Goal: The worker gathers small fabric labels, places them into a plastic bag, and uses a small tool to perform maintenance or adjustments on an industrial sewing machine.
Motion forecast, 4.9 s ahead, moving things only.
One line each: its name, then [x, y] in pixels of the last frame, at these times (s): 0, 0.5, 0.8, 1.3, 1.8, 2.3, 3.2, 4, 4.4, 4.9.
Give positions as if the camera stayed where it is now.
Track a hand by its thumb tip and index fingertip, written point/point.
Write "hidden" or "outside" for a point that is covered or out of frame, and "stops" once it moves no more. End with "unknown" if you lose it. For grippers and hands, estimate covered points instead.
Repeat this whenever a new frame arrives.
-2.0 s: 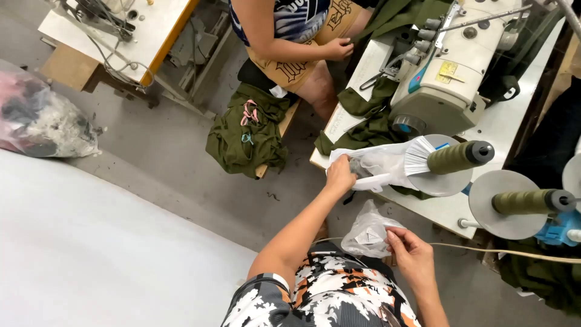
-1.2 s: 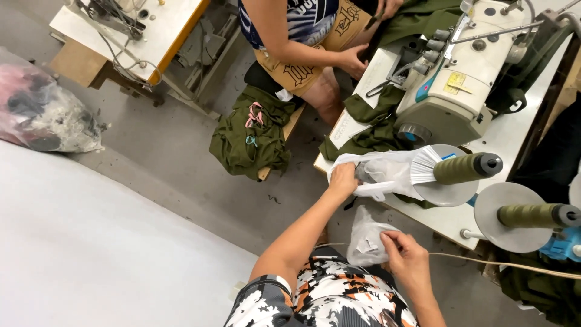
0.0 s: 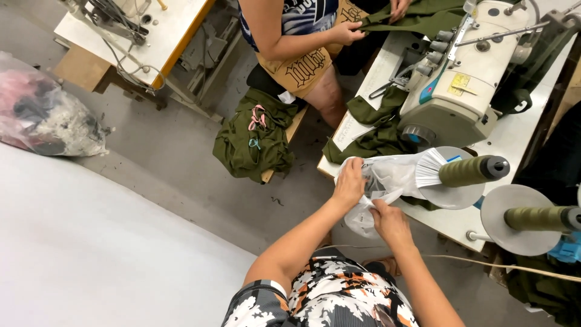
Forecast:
left hand: [365, 180]/[362, 163] [370, 181]/[389, 168] [363, 177]/[387, 162] [362, 176]/[368, 169] [359, 180]/[360, 176] [371, 183]/[371, 182] [369, 195]/[376, 186] [384, 194]/[381, 176] [373, 186]/[376, 181] [391, 195]/[388, 195]
right hand: [373, 211]/[372, 204] [371, 211]/[372, 204] [372, 210]/[374, 203] [369, 200]/[374, 209] [374, 203]/[375, 197] [370, 190]/[376, 191] [390, 187]/[390, 191] [395, 193]/[396, 198] stops

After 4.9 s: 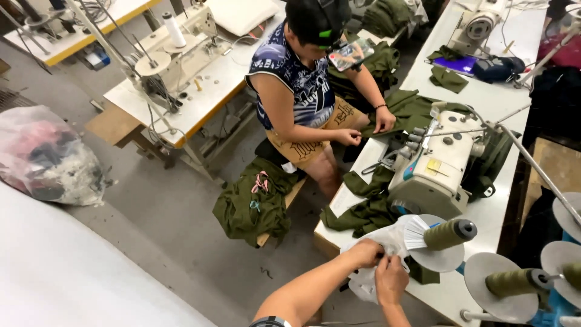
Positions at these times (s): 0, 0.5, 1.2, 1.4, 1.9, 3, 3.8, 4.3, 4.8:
small translucent plastic bag: [362, 287] [362, 284] [362, 282] [361, 280] [362, 281] [363, 275] [371, 282] [378, 290] [373, 298]
white plastic bag with handles: [390, 239] [389, 239] [387, 239] [387, 239] [386, 240] [387, 238] [376, 245] stops
bunch of small black fabric labels: hidden hidden [374, 253] [374, 249] [376, 251] [371, 243] [367, 272] [369, 286] hidden
left hand: [382, 259]/[380, 259] [377, 252]/[372, 256] [374, 255]/[378, 245] [379, 253]/[379, 247] [381, 257]/[381, 250] [375, 242]/[372, 236] [369, 273]/[368, 263] [372, 288]/[376, 284] [378, 291]/[378, 288]
right hand: [386, 256]/[388, 264] [386, 256]/[387, 265] [386, 255]/[387, 261] [385, 254]/[386, 260] [385, 256]/[386, 262] [384, 255]/[385, 256] [387, 269]/[384, 260] [390, 280]/[388, 271] [376, 281]/[373, 272]

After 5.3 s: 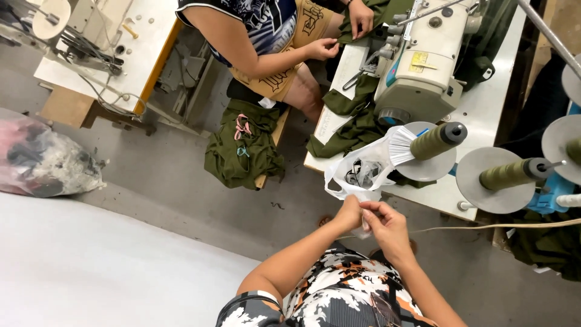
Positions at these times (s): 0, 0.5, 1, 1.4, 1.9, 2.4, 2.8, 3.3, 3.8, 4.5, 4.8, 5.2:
small translucent plastic bag: [363, 223] [362, 221] [366, 216] [361, 215] [361, 224] [408, 258] [534, 283] outside outside outside outside outside
bunch of small black fabric labels: hidden hidden [360, 212] [354, 205] [354, 210] [401, 244] [469, 273] outside outside outside outside outside
left hand: [374, 212]/[367, 202] [364, 213]/[361, 209] [362, 213]/[365, 206] [357, 205]/[355, 197] [356, 209]/[354, 201] [401, 242]/[402, 234] [471, 273]/[469, 266] outside outside outside outside outside
right hand: [366, 211]/[362, 204] [366, 213]/[363, 205] [382, 203]/[377, 197] [382, 199]/[378, 192] [382, 210]/[379, 203] [424, 242]/[416, 237] [550, 263]/[547, 258] outside outside outside outside outside

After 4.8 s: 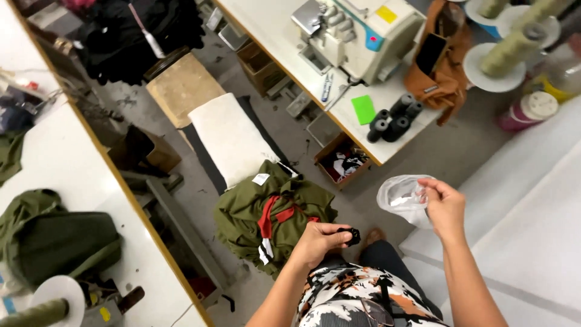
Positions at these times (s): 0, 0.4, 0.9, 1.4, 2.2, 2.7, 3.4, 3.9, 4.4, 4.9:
small translucent plastic bag: [405, 199] [363, 139] [376, 94] [380, 97] [380, 97] [380, 97] [380, 97] [380, 97] hidden hidden
bunch of small black fabric labels: [350, 236] [342, 221] [359, 190] [352, 199] [320, 209] [335, 206] [353, 193] [349, 226] [313, 311] outside
left hand: [351, 235]/[349, 227] [342, 220]/[342, 217] [359, 190]/[355, 187] [352, 198]/[348, 196] [320, 208]/[314, 206] [336, 205]/[329, 205] [353, 192]/[344, 193] [350, 229]/[342, 225] [313, 314]/[306, 303] outside
right hand: [427, 189]/[418, 179] [386, 122]/[379, 119] [388, 82]/[379, 76] [382, 83]/[387, 71] [381, 214]/[376, 209] [374, 209]/[373, 208] [367, 195]/[369, 193] [366, 204]/[368, 199] [348, 274]/[347, 272] [321, 299]/[321, 295]

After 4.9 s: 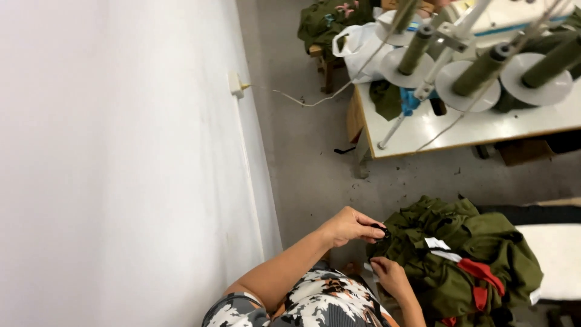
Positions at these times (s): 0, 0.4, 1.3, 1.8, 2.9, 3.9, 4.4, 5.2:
white plastic bag with handles: [363, 51] [363, 51] [363, 51] [377, 57] [363, 35] [363, 26] stops
bunch of small black fabric labels: [381, 233] [371, 229] [324, 111] [305, 72] [307, 68] [321, 37] [317, 46] [315, 28]
left hand: [383, 234]/[385, 229] [372, 232]/[374, 225] [323, 109]/[326, 108] [303, 69]/[305, 69] [308, 65]/[309, 66] [322, 32]/[325, 36] [317, 41]/[320, 44] [315, 23]/[318, 27]
right hand: [371, 262]/[369, 260] [375, 252]/[372, 250] [336, 149]/[340, 155] [354, 51]/[362, 52] [365, 39]/[368, 37] [328, 73]/[331, 73] [314, 123]/[315, 123] [316, 81]/[316, 82]

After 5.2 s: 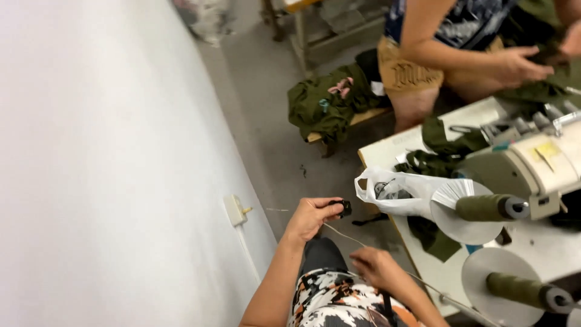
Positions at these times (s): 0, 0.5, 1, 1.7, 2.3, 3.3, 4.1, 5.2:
white plastic bag with handles: [399, 192] [404, 183] [422, 164] [416, 171] stops
bunch of small black fabric labels: [341, 208] [315, 167] [328, 165] [328, 162] [330, 163] [332, 159] [336, 165] [329, 170]
left hand: [341, 208]/[343, 200] [315, 165]/[316, 163] [329, 163]/[331, 161] [328, 160]/[330, 158] [329, 159]/[334, 161] [331, 156]/[336, 158] [337, 162]/[341, 164] [330, 167]/[332, 167]
right hand: [353, 263]/[350, 257] [397, 192]/[402, 185] [404, 182]/[421, 172] [378, 175]/[381, 172] [381, 173]/[383, 169] [384, 185]/[386, 183] [386, 230]/[385, 237] [408, 231]/[420, 234]

